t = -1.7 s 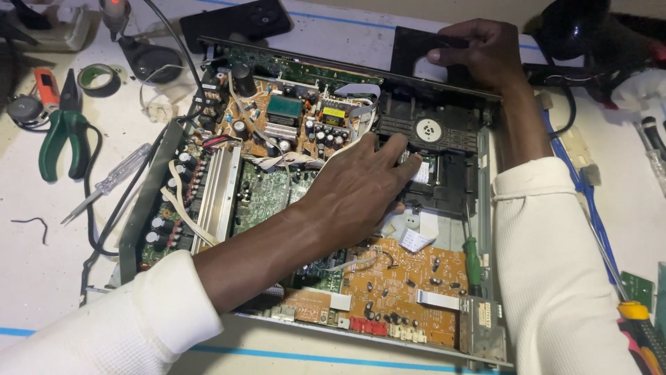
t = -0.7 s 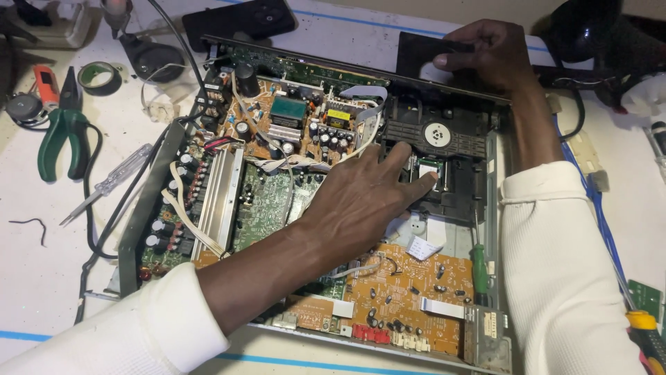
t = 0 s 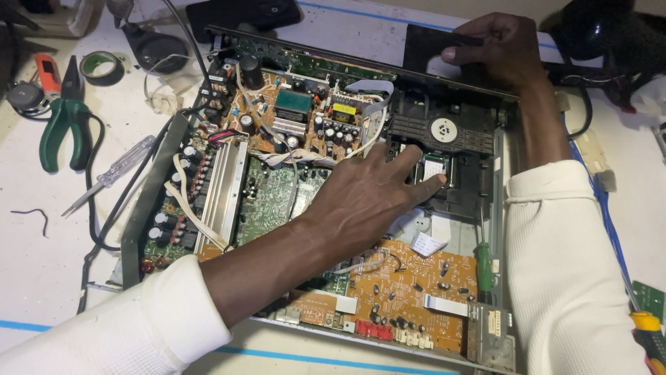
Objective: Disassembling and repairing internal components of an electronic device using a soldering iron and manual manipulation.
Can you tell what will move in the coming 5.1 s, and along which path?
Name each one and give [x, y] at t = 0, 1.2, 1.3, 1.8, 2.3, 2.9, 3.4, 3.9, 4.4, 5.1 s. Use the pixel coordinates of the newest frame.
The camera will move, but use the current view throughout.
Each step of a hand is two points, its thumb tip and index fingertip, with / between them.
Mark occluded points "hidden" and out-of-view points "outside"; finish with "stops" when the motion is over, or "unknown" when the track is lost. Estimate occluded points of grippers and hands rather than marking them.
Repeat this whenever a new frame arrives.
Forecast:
left hand: [387, 192]/[439, 172] [386, 191]/[440, 174] [386, 190]/[438, 174] [389, 193]/[436, 175] [399, 199]/[437, 174] [407, 207]/[438, 176] [397, 200]/[439, 174] [405, 208]/[436, 178] [396, 198]/[437, 175] [395, 194]/[438, 174]

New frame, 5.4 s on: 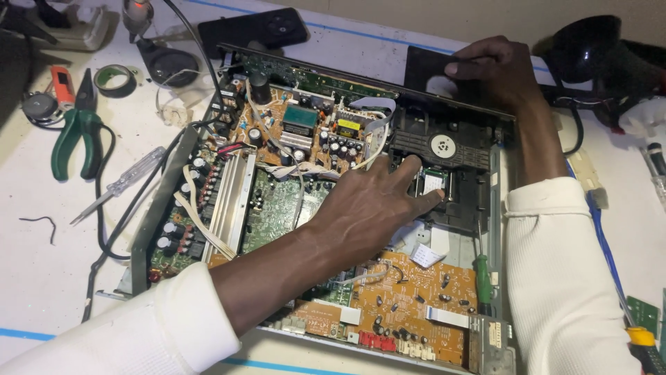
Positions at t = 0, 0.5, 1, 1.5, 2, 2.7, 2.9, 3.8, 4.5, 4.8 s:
left hand: [406, 216]/[439, 189] [387, 198]/[400, 207] [218, 333]/[216, 342] outside/[2, 275] [75, 262]/[86, 216] [166, 245]/[176, 239] [157, 240]/[170, 237] [150, 238]/[150, 202] [105, 191]/[108, 163] [176, 144]/[176, 102]
right hand: [450, 71]/[460, 61] outside [444, 340]/[449, 316] [279, 326]/[303, 322] [258, 342]/[272, 324] [246, 369]/[262, 332] [229, 340]/[240, 305] [219, 309]/[234, 285] [356, 340]/[398, 297] [308, 340]/[336, 313]

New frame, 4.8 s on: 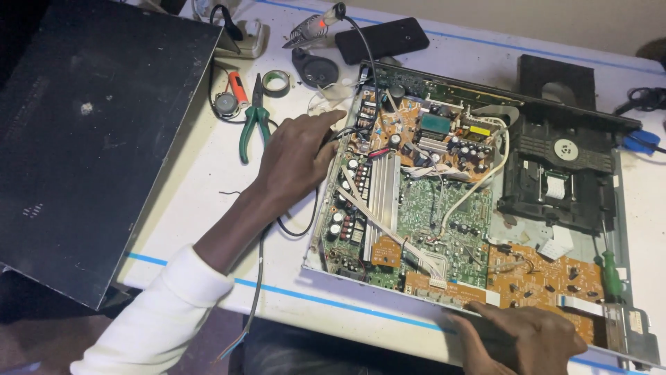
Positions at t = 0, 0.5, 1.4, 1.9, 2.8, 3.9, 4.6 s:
black power cord: [277, 217] [257, 181] [253, 199] [251, 189] [254, 200] [243, 194] [270, 192]
left hand: [337, 146]/[343, 112] [316, 127]/[329, 118] [350, 118]/[355, 145] [351, 121]/[354, 142] [376, 131]/[363, 153] [349, 112]/[361, 96] [259, 193]/[251, 189]
right hand: [451, 317]/[473, 296] [470, 338]/[482, 315] [457, 312]/[483, 310] [456, 317]/[487, 315] [471, 319]/[492, 310] [469, 308]/[494, 312] [457, 319]/[487, 310]

